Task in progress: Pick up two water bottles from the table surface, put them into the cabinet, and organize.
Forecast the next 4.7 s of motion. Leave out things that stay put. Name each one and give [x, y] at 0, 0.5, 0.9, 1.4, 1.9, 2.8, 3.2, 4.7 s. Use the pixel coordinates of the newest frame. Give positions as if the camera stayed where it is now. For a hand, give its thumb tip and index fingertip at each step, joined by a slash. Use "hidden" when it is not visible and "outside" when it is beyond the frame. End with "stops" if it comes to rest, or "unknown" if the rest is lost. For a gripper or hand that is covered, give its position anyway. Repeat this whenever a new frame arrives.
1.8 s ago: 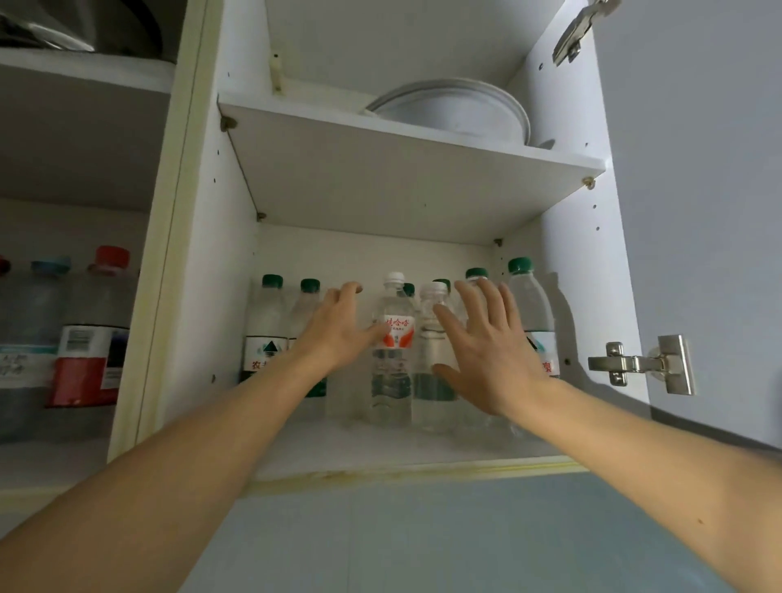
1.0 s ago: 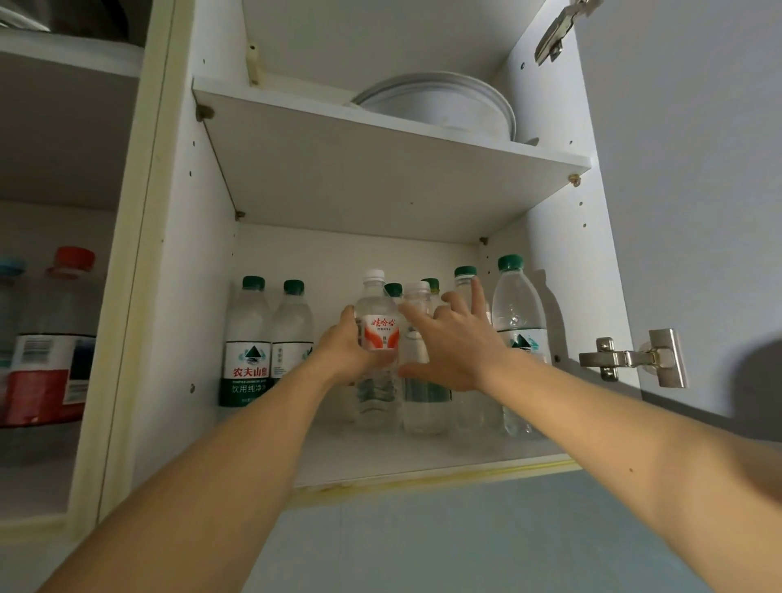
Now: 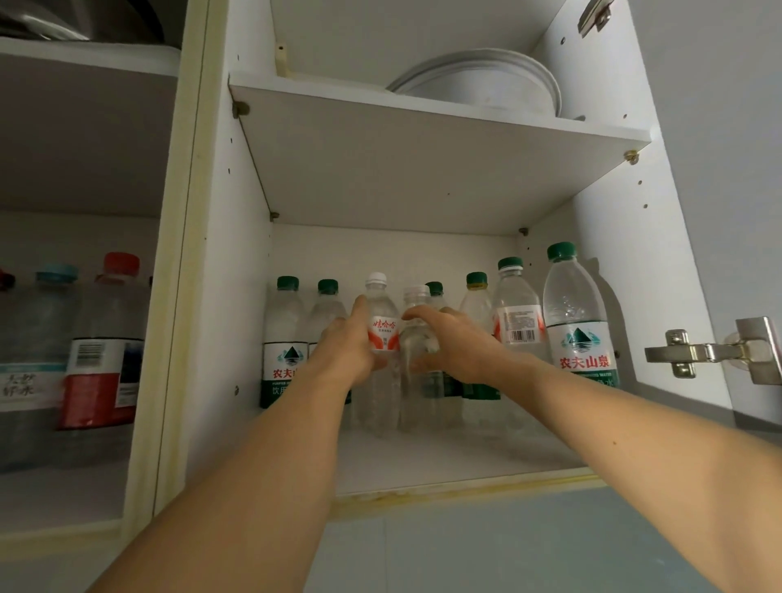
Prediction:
green-capped bottle with red and white label: [520, 342] [520, 342] [520, 342] [520, 342] [520, 342] [520, 342] [520, 342] [422, 346]
left hand: [392, 359]/[372, 301] [383, 379]/[370, 292] [383, 389]/[371, 291] [384, 383]/[377, 297] [386, 386]/[381, 303] [418, 345]/[397, 290] [504, 357]/[477, 290] [443, 337]/[406, 297]
right hand: [409, 365]/[402, 314] [415, 405]/[401, 316] [413, 399]/[409, 298] [416, 398]/[410, 320] [417, 397]/[407, 320] [464, 318]/[470, 273] [547, 354]/[597, 290] [570, 370]/[589, 338]

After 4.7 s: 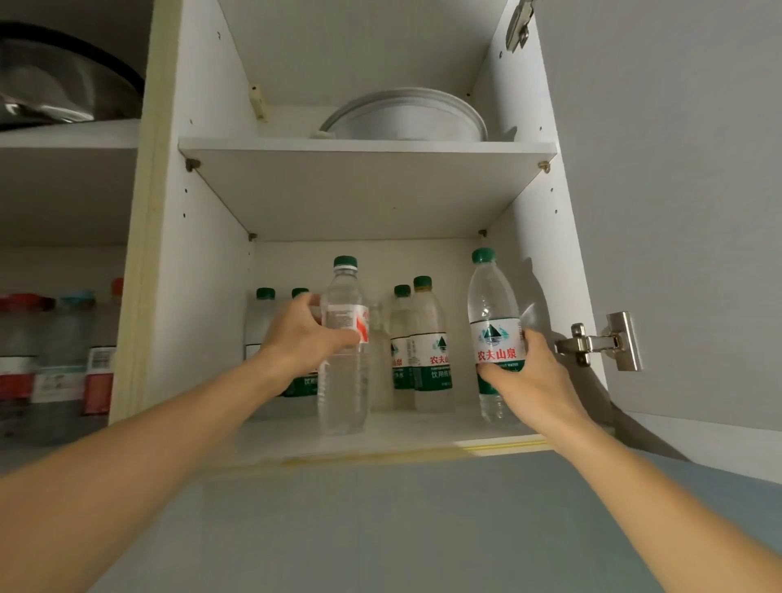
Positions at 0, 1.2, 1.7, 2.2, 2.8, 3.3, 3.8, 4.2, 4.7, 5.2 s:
green-capped bottle with red and white label: [343, 346] [279, 350] [279, 350] [279, 350] [279, 350] [279, 350] [279, 350] [276, 349] [259, 351] [227, 352]
green-capped bottle with green and white label: [495, 334] [474, 341] stops
left hand: [363, 338]/[338, 305] [436, 377]/[420, 300] [444, 380]/[433, 309] [426, 363]/[431, 310] [440, 378]/[449, 323] [445, 374]/[445, 327] [356, 290]/[355, 257] [193, 319]/[193, 270] [187, 320]/[194, 284] [180, 323]/[187, 296]
right hand: [480, 363]/[504, 334] [474, 372]/[496, 340] [462, 376]/[472, 360] [465, 381]/[489, 326] [484, 380]/[468, 306] [466, 367]/[470, 318] [389, 343]/[393, 305] [264, 391]/[280, 352] [236, 396]/[257, 371] [229, 396]/[256, 370]

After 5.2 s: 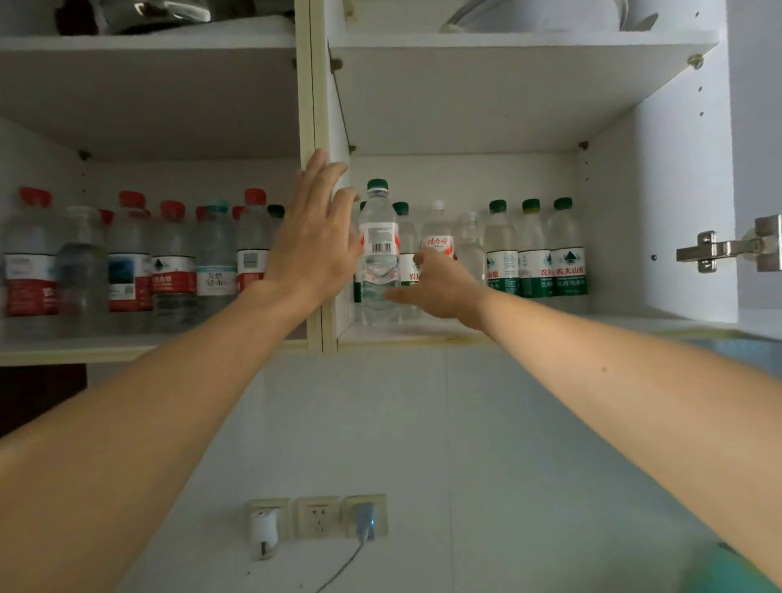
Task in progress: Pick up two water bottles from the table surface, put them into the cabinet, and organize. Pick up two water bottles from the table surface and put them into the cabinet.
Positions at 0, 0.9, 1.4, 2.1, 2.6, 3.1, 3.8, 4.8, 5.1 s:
green-capped bottle with green and white label: hidden outside outside outside outside outside outside outside [402, 530]
white-capped bottle with red and white label: hidden outside outside outside outside outside outside outside [547, 574]
left hand: [351, 223]/[348, 200] outside outside outside outside outside outside outside [440, 565]/[415, 496]
right hand: [383, 291]/[397, 272] outside outside outside outside outside outside outside outside/[534, 532]

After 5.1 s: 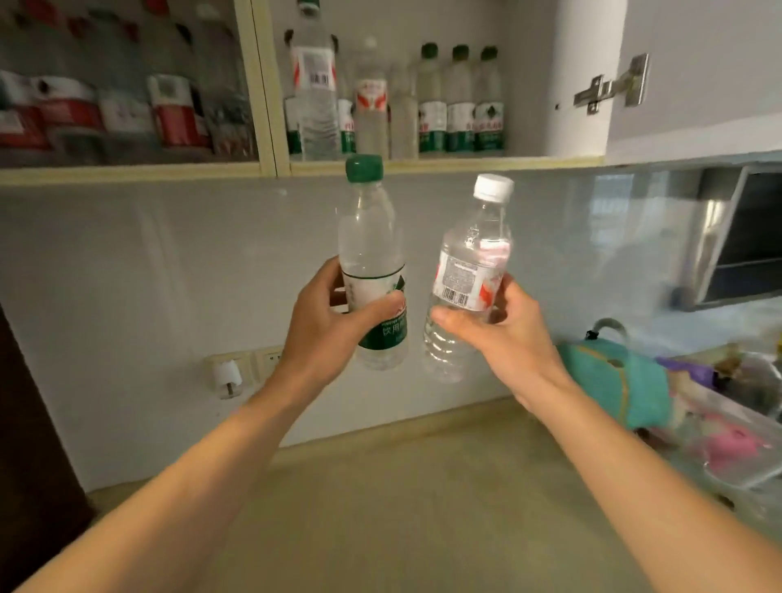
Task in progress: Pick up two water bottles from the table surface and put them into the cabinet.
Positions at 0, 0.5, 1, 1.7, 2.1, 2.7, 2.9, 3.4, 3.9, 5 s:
green-capped bottle with green and white label: [373, 265] outside [377, 66] [377, 81] stops
white-capped bottle with red and white label: [468, 279] [511, 19] [439, 73] [432, 86] stops
white-capped bottle with red and white label: outside outside outside outside outside outside outside outside outside [291, 581]
green-capped bottle with green and white label: outside outside outside outside outside outside outside outside outside [336, 565]
left hand: [396, 297]/[375, 266] [397, 29]/[363, 1] [399, 67]/[375, 69] [393, 103]/[362, 84] [349, 88]/[332, 71] [261, 439]/[253, 433] [257, 543]/[247, 533] outside [276, 575]/[270, 554] [308, 571]/[289, 525]
right hand: [434, 313]/[458, 280] [477, 48]/[499, 25] [419, 70]/[444, 57] [420, 93]/[431, 77] [419, 112]/[427, 64] [308, 445]/[301, 432] [303, 536]/[305, 520] outside [312, 569]/[321, 559] outside/[351, 533]

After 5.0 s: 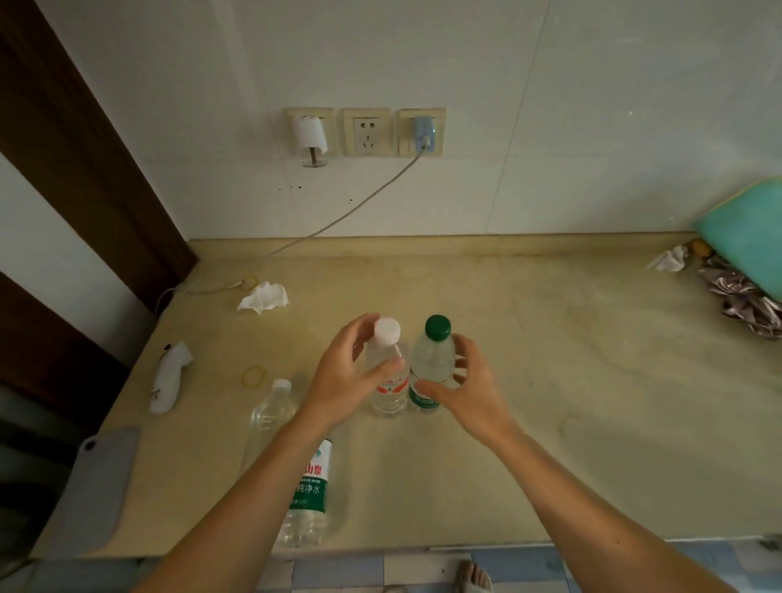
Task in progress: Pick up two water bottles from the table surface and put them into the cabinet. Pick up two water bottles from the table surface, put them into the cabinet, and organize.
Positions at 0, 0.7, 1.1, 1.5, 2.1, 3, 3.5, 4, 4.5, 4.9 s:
white-capped bottle with red and white label: [387, 368] [413, 312] [646, 12] hidden hidden outside hidden hidden hidden hidden
green-capped bottle with green and white label: [431, 364] [474, 326] outside hidden hidden hidden hidden hidden hidden hidden
left hand: [402, 363]/[383, 317] [432, 347]/[415, 303] [658, 107]/[607, 33] unknown
right hand: [414, 383]/[442, 337] [447, 358]/[469, 325] [647, 142]/[693, 82] unknown

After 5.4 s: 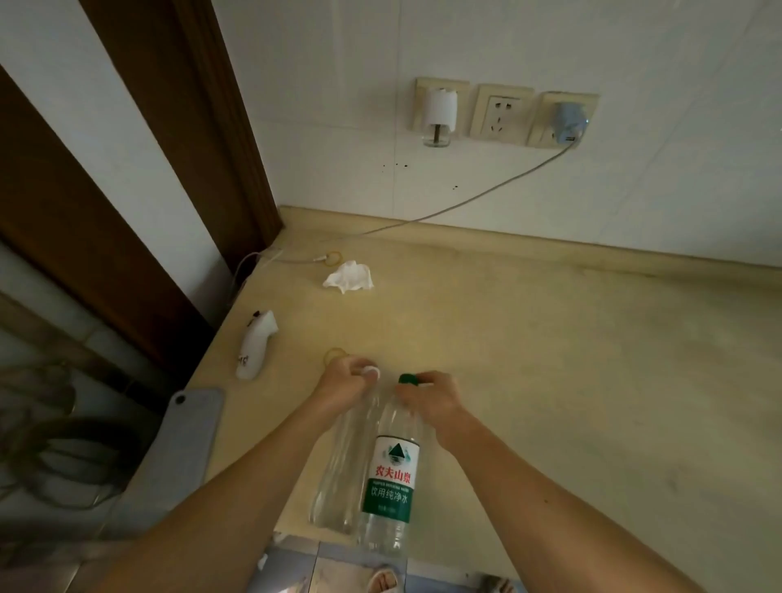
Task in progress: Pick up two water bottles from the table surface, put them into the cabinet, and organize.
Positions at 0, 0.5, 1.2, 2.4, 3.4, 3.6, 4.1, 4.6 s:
white-capped clear bottle without label: [347, 450] [389, 360] [396, 357] hidden hidden hidden hidden hidden
green-capped bottle with green and white label: [393, 466] [441, 366] [450, 348] hidden hidden hidden hidden hidden
left hand: [376, 372]/[374, 366] [390, 317]/[403, 296] [418, 381]/[386, 314] unknown
right hand: [397, 389]/[406, 386] [426, 350]/[448, 322] [435, 367]/[468, 317] unknown

